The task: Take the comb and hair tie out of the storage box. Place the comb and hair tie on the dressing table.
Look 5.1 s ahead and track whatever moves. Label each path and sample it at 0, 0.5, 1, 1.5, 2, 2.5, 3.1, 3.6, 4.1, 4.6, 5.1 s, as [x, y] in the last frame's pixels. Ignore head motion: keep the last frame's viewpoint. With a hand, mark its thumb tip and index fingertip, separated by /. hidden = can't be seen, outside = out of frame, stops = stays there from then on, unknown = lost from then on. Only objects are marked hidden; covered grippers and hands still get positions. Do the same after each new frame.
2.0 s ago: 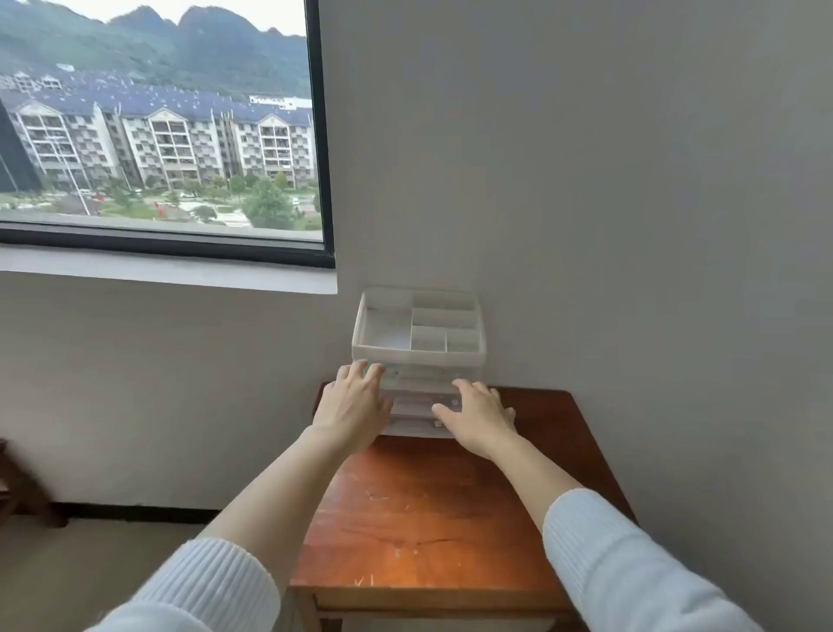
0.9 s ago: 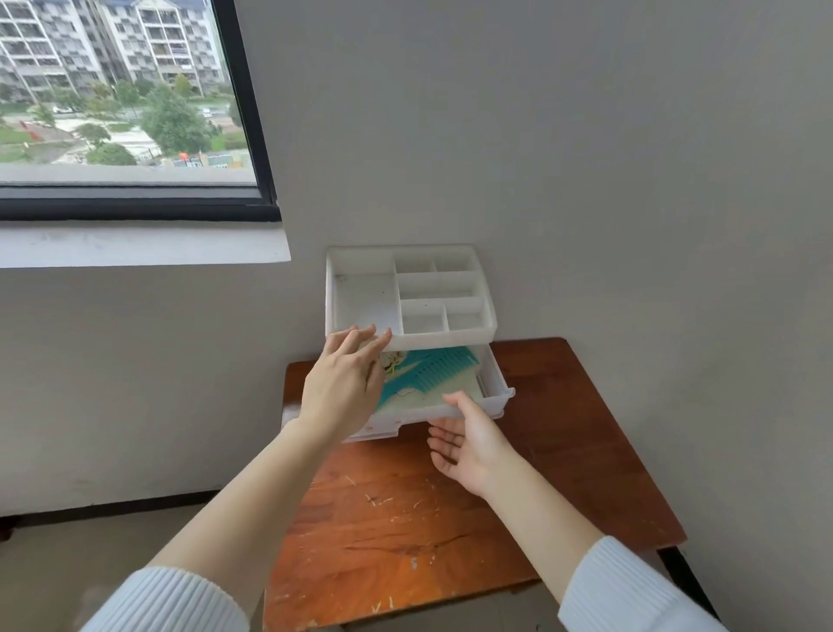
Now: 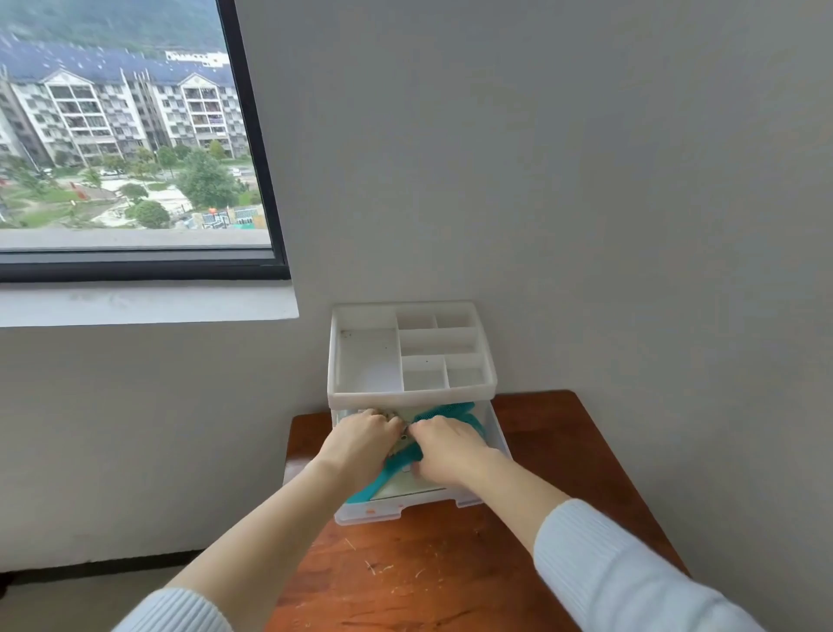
pair of teal combs: [414, 446] [404, 457] [404, 452] [392, 428] [285, 615] hidden hidden hidden hidden hidden hidden
yellow and gray hair ties: [394, 425] [355, 383] [355, 388] [343, 394] outside hidden hidden hidden hidden hidden hidden
left hand: [389, 440]/[394, 427] [344, 370]/[360, 361] [340, 374]/[355, 366] [331, 382]/[339, 368] outside unknown
right hand: [414, 462]/[409, 441] [407, 463]/[390, 448] [405, 458]/[393, 449] [394, 425]/[400, 427] [255, 559]/[270, 575] unknown

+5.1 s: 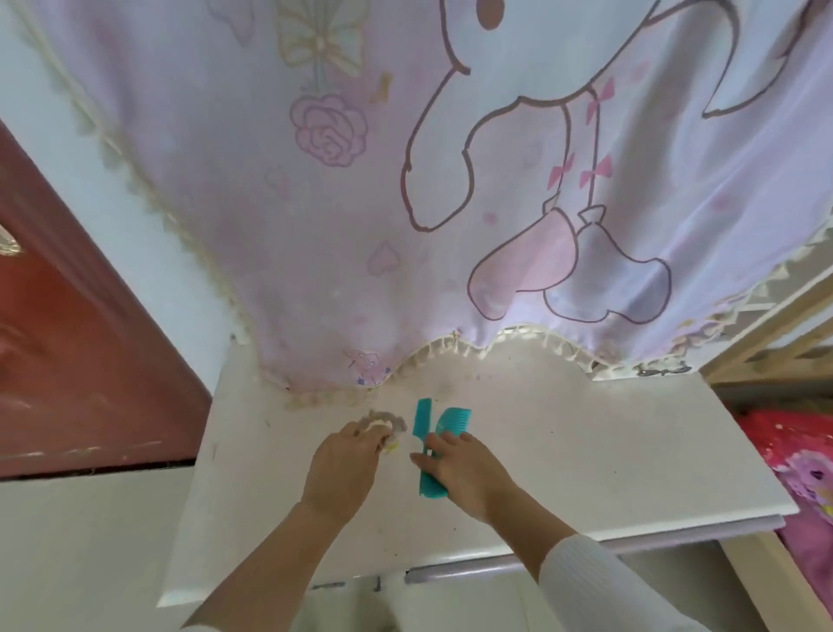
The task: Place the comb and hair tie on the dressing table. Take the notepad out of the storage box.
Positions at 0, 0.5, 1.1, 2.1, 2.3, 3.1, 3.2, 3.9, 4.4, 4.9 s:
yellow and gray hair ties: [384, 429] [378, 464] [390, 473] hidden hidden hidden hidden hidden hidden hidden
left hand: [377, 477]/[387, 449] [362, 531]/[380, 491] [385, 466]/[397, 441] unknown
right hand: [447, 473]/[417, 445] [478, 543]/[444, 493] [479, 506]/[447, 451] unknown

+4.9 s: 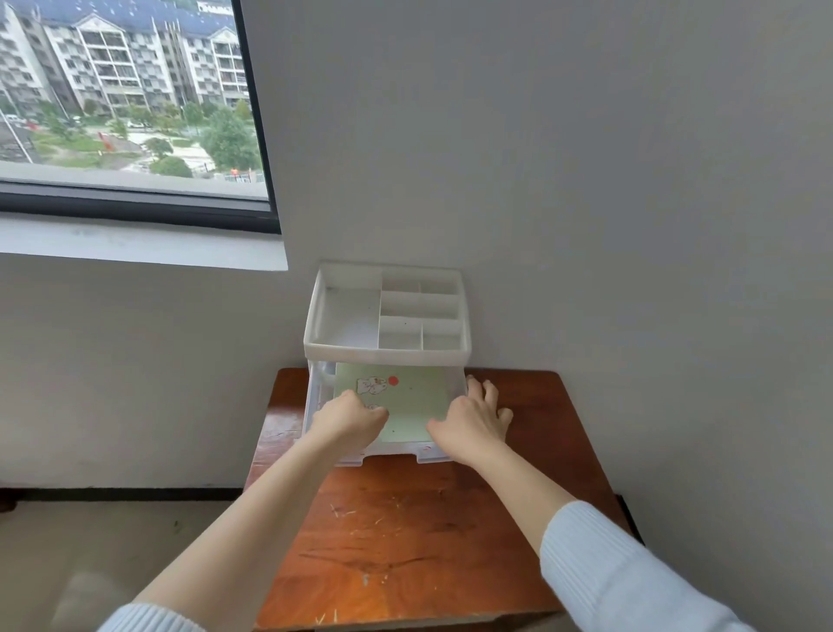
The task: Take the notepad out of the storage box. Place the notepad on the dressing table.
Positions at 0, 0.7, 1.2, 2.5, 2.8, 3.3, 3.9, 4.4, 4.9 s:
translucent white plastic drawer: [388, 417] [388, 417] [388, 417] [383, 385] [384, 366] [395, 409] hidden hidden hidden
light green cartoon notepad: [392, 403] [397, 402] [389, 391] [388, 399] [389, 390] [323, 514] hidden hidden hidden
left hand: [380, 408]/[363, 415] [362, 394]/[362, 388] [341, 392]/[328, 380] [340, 405]/[346, 395] [344, 395]/[347, 384] [262, 557]/[267, 542] unknown
right hand: [433, 417]/[455, 402] [429, 410]/[451, 403] [443, 394]/[460, 402] [440, 407]/[432, 398] [441, 394]/[438, 390] [387, 487]/[379, 492] unknown

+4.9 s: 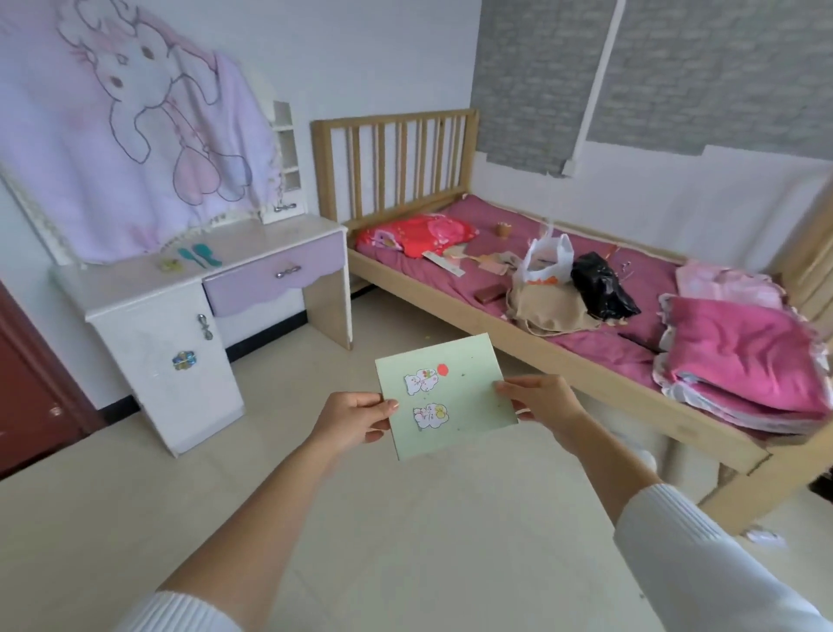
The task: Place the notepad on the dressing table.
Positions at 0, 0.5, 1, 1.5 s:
light green cartoon notepad: [445, 396] [318, 256] [262, 216] [255, 218]
left hand: [395, 406]/[400, 407] [285, 264]/[288, 262] [244, 225]/[244, 225] [241, 226]/[237, 226]
right hand: [494, 387]/[492, 387] [351, 249]/[351, 245] [284, 220]/[286, 218] [273, 218]/[271, 216]

